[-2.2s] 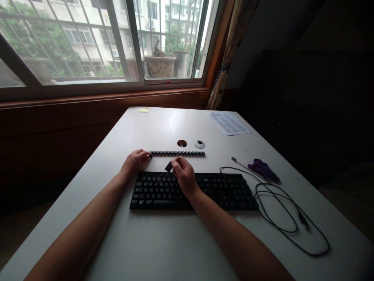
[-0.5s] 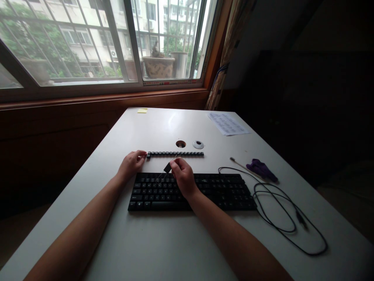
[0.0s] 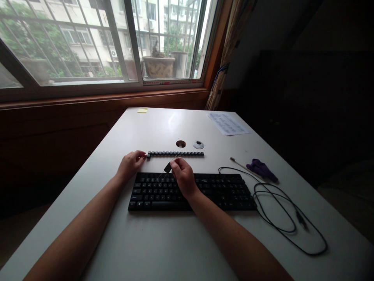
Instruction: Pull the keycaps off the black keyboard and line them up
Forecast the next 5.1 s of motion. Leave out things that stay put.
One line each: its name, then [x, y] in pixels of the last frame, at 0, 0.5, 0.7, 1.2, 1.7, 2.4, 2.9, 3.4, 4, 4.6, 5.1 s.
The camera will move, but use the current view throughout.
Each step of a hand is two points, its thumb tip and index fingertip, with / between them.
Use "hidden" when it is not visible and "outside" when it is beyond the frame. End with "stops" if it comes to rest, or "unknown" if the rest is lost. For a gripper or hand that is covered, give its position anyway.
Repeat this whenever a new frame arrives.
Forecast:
wire keycap puller with black handle: [168, 168] [162, 170] [158, 169] [145, 172] [146, 170] [158, 160] [161, 160] stops
black keycap: hidden hidden hidden hidden hidden [148, 167] [150, 168] [150, 168] [151, 168] [153, 173] [154, 174]
left hand: [144, 158]/[146, 155] [142, 159]/[144, 158] [142, 163]/[145, 164] [141, 172]/[142, 173] [141, 172]/[140, 173] [145, 169]/[150, 163] [151, 172]/[151, 166] [149, 170]/[149, 164] [149, 172]/[149, 161] [150, 175]/[149, 165] [151, 176]/[149, 169]
right hand: [173, 161]/[172, 168] [166, 166]/[166, 172] [163, 169]/[162, 172] [145, 175]/[146, 177] [147, 171]/[148, 172] [164, 159]/[162, 160] [166, 156]/[165, 161] [166, 157]/[165, 161] [167, 157]/[165, 161] [168, 157]/[168, 162] [166, 156]/[165, 159]

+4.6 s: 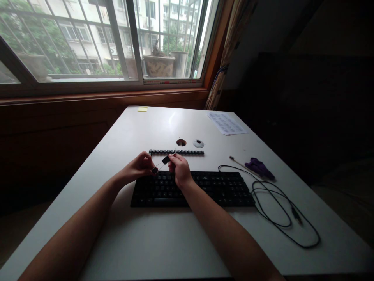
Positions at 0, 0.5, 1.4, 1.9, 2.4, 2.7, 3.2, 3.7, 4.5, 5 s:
wire keycap puller with black handle: [166, 160] [164, 160] [160, 165] [161, 159] [161, 160] [162, 160] [173, 160] [174, 160] [171, 161] [172, 164]
black keycap: [155, 170] [156, 171] [152, 165] [154, 165] hidden hidden hidden hidden [153, 165] [153, 160]
left hand: [152, 172]/[150, 162] [153, 174]/[151, 167] [151, 168]/[148, 164] [153, 168]/[155, 163] [152, 167]/[152, 167] [154, 164]/[155, 163] [150, 191]/[151, 184] [151, 184]/[154, 179] [153, 172]/[152, 165] [151, 164]/[152, 158]
right hand: [170, 155]/[170, 160] [168, 154]/[166, 157] [156, 165]/[154, 164] [158, 163]/[155, 163] [157, 164]/[154, 165] [159, 163]/[156, 164] [168, 156]/[167, 157] [170, 155]/[169, 156] [176, 159]/[173, 157] [179, 155]/[177, 156]

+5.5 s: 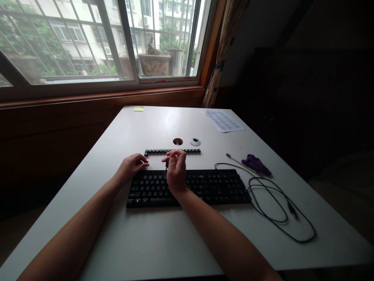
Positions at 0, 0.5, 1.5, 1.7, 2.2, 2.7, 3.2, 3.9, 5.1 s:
wire keycap puller with black handle: [167, 164] [167, 164] [167, 164] [167, 164] [167, 164] hidden hidden [172, 157] [173, 157]
black keycap: [145, 162] [146, 163] [149, 161] [149, 160] [149, 159] [147, 158] [149, 157] stops
left hand: [149, 164]/[147, 162] [149, 165]/[149, 163] [147, 162]/[150, 162] [147, 160]/[150, 161] [146, 159]/[148, 159] [137, 158]/[139, 159] [138, 159]/[140, 159] [139, 159]/[140, 159] [142, 163]/[145, 154]
right hand: [173, 155]/[171, 155] [173, 154]/[171, 155] [173, 154]/[171, 155] [173, 154]/[171, 155] [173, 154]/[171, 155] [148, 167]/[155, 158] [149, 160]/[149, 158] [151, 156]/[152, 157] [151, 156]/[150, 155]

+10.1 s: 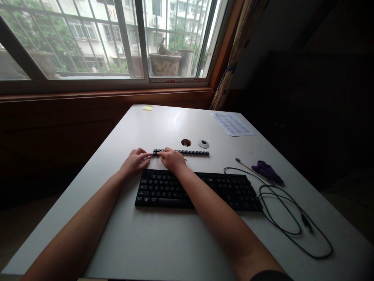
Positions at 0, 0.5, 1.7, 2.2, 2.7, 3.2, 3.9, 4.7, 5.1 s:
wire keycap puller with black handle: [182, 159] [182, 159] [182, 159] [182, 159] [182, 160] [182, 160] [179, 159] [173, 158] [165, 157]
left hand: [149, 160]/[153, 155] [149, 161]/[152, 155] [149, 160]/[153, 154] [149, 161]/[153, 154] [149, 161]/[153, 154] [149, 161]/[153, 154] [147, 156]/[151, 152] [159, 160]/[161, 166] [150, 152]/[151, 158]
right hand: [162, 157]/[158, 153] [163, 155]/[159, 152] [163, 157]/[158, 153] [163, 157]/[158, 153] [163, 157]/[158, 153] [163, 157]/[158, 153] [173, 138]/[168, 136] [177, 154]/[174, 156] [172, 165]/[169, 162]

